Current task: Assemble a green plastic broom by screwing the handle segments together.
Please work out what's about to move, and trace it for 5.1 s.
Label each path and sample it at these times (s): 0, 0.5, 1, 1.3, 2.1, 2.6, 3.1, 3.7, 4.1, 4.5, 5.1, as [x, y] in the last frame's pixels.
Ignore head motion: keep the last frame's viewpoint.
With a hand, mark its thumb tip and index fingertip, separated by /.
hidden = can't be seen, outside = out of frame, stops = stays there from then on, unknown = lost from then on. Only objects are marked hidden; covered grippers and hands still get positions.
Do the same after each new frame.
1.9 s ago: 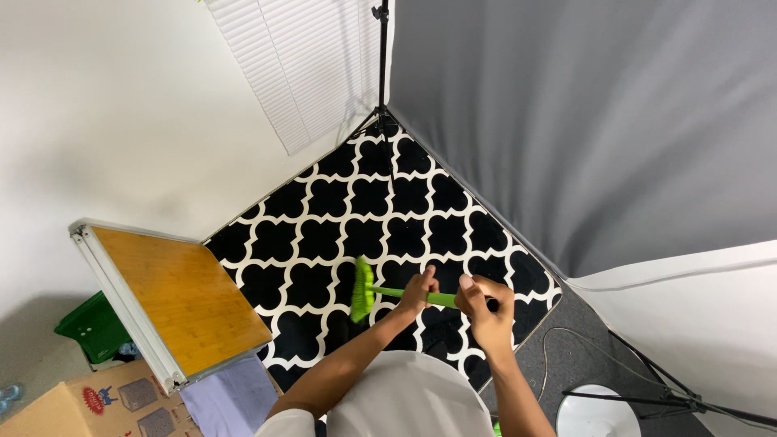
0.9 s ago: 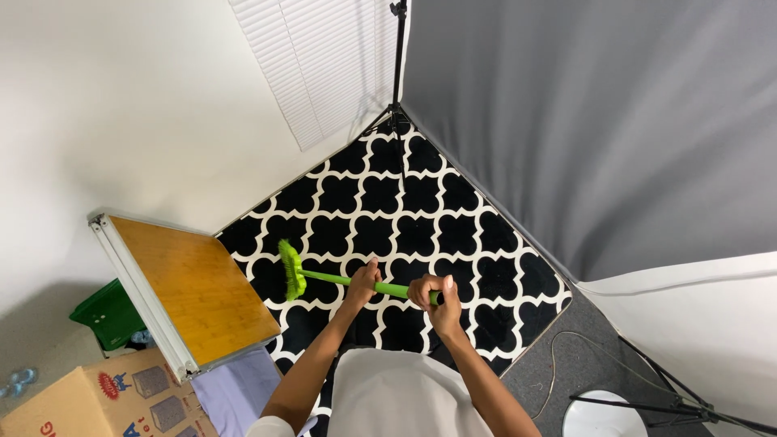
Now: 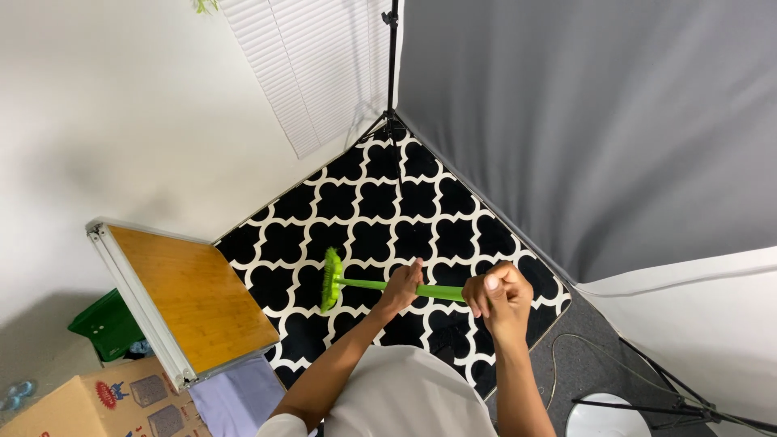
green plastic broom: [379, 285] [365, 289] [404, 296] [355, 287] [422, 299] [367, 283] [373, 288] [390, 288] [337, 280] [379, 279] [454, 285]
left hand: [420, 260]/[415, 290] [401, 264]/[399, 293] [440, 268]/[438, 298] [394, 261]/[392, 289] [460, 270]/[460, 299] [404, 262]/[404, 288] [408, 264]/[410, 293] [429, 262]/[427, 296] [369, 257]/[374, 283] [412, 254]/[416, 287] [474, 265]/[479, 301]
right hand: [495, 277]/[487, 296] [430, 272]/[445, 297] [486, 283]/[500, 311] [449, 273]/[463, 298] [508, 282]/[521, 310] [473, 285]/[474, 302] [442, 275]/[456, 301] [480, 289]/[482, 302] [418, 273]/[420, 289] [467, 257]/[464, 282] [530, 277]/[538, 297]

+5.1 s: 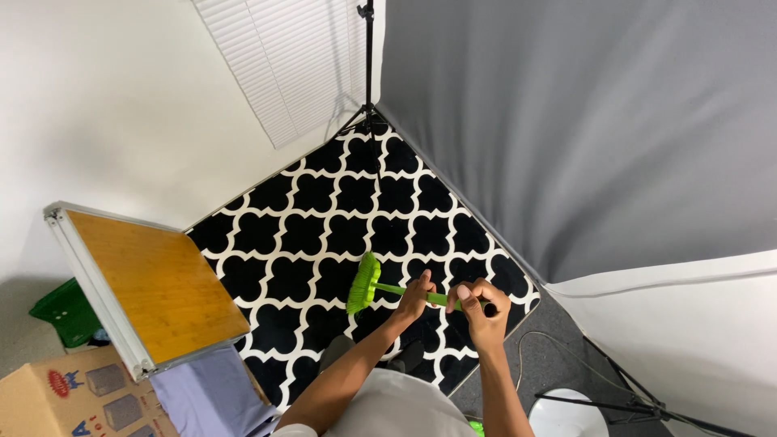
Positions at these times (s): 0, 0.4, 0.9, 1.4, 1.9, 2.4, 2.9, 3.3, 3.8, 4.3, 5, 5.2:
green plastic broom: [399, 290] [341, 282] [244, 268] [320, 278] [368, 289] [274, 286] [322, 296] [348, 301] [282, 278] [341, 287] [300, 281] [289, 282]
left hand: [425, 269]/[430, 304] [382, 264]/[378, 297] [290, 257]/[290, 277] [370, 290]/[367, 281] [419, 298]/[406, 301] [325, 290]/[320, 291] [375, 302]/[365, 306] [402, 308]/[388, 312] [330, 284]/[322, 286] [391, 296]/[383, 299] [355, 288]/[341, 289] [340, 288]/[329, 290]
right hand: [461, 288]/[469, 308] [399, 294]/[410, 309] [291, 261]/[292, 278] [380, 268]/[375, 287] [425, 281]/[421, 302] [322, 275]/[321, 297] [369, 280]/[370, 306] [403, 294]/[402, 322] [338, 284]/[346, 305] [388, 285]/[390, 303] [367, 273]/[371, 299] [352, 273]/[357, 299]

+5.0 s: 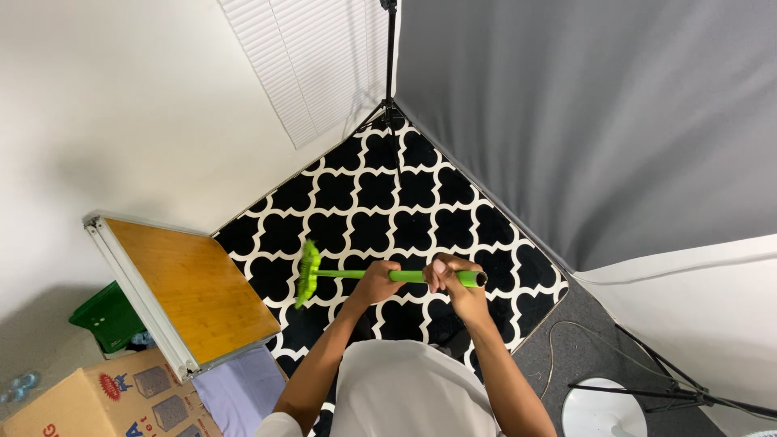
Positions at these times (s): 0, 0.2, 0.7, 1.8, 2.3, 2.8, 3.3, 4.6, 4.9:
green plastic broom: [359, 274] [344, 276] [405, 288] [404, 274] [401, 271] [379, 272] [452, 273] [424, 274] [446, 273]
left hand: [408, 280]/[393, 282] [389, 281]/[377, 283] [453, 288]/[440, 293] [453, 282]/[446, 284] [448, 279]/[438, 282] [423, 278]/[416, 278] [499, 284]/[491, 286] [475, 289]/[458, 292] [497, 285]/[480, 288]
right hand: [436, 261]/[441, 287] [415, 262]/[420, 289] [464, 265]/[470, 291] [478, 258]/[482, 263] [486, 261]/[490, 289] [454, 260]/[461, 285] [533, 263]/[544, 285] [531, 263]/[531, 288] [539, 259]/[542, 286]

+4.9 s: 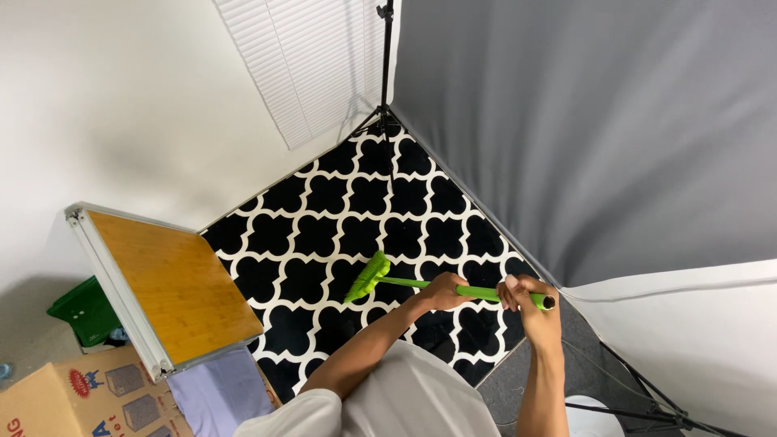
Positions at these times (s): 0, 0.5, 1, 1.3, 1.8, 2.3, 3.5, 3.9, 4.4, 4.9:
green plastic broom: [424, 284] [423, 289] [419, 291] [415, 294] [410, 294] [417, 290] [333, 279] [381, 288] [393, 294] [374, 297]
left hand: [476, 299]/[459, 301] [475, 308]/[456, 305] [469, 307]/[451, 306] [461, 299]/[445, 303] [467, 316]/[444, 314] [472, 311]/[456, 309] [382, 288]/[371, 291] [427, 289]/[410, 300] [442, 317]/[422, 317] [424, 329]/[405, 319]
right hand: [513, 276]/[514, 303] [532, 282]/[519, 312] [513, 284]/[510, 311] [488, 296]/[505, 312] [502, 309]/[503, 319] [534, 278]/[518, 308] [414, 273]/[422, 300] [450, 286]/[459, 306] [488, 295]/[487, 322] [464, 309]/[457, 336]

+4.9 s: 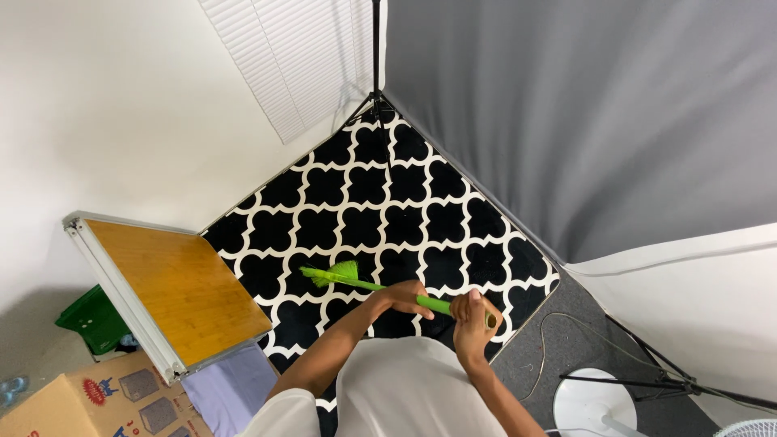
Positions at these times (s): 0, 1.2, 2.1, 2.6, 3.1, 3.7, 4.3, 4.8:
green plastic broom: [380, 288] [423, 270] [402, 271] [422, 278] [335, 269] [394, 269] [420, 259] [344, 241]
left hand: [432, 316]/[412, 307] [469, 276]/[454, 282] [443, 278]/[434, 283] [465, 288]/[452, 290] [383, 275]/[373, 279] [446, 272]/[438, 275] [435, 274]/[426, 264] [422, 277]/[410, 236]
right hand: [472, 294]/[466, 321] [486, 272]/[505, 289] [486, 263]/[491, 285] [483, 275]/[483, 294] [405, 263]/[408, 282] [453, 246]/[455, 269] [472, 239]/[484, 264] [367, 246]/[371, 246]

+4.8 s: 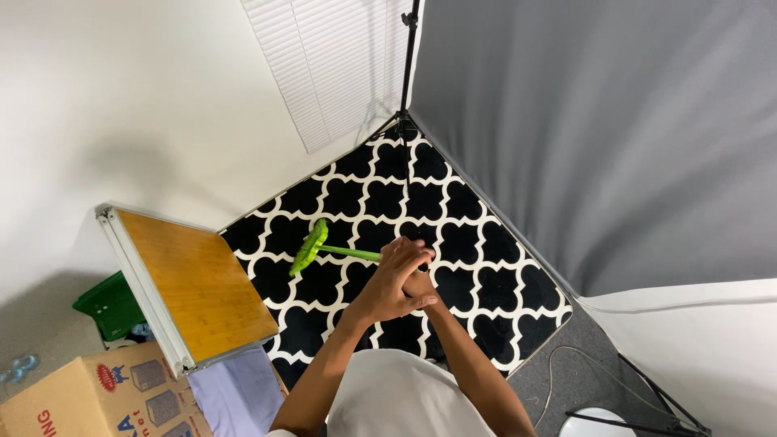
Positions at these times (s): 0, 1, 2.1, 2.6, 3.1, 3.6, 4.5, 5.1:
green plastic broom: [364, 255] [477, 292] [493, 307] [456, 279] [462, 297] [417, 267] [458, 255] [451, 251]
left hand: [437, 297]/[429, 257] [463, 264]/[455, 289] [547, 338]/[509, 324] [498, 275]/[485, 270] [467, 286]/[451, 294] [450, 263]/[429, 275] [487, 244]/[486, 249] [473, 249]/[461, 251]
right hand: [385, 262]/[388, 262] [456, 292]/[457, 288] [478, 308]/[476, 309] [467, 299]/[473, 298] [443, 293]/[445, 295] [401, 274]/[408, 265] [477, 254]/[474, 249] [454, 236]/[457, 216]

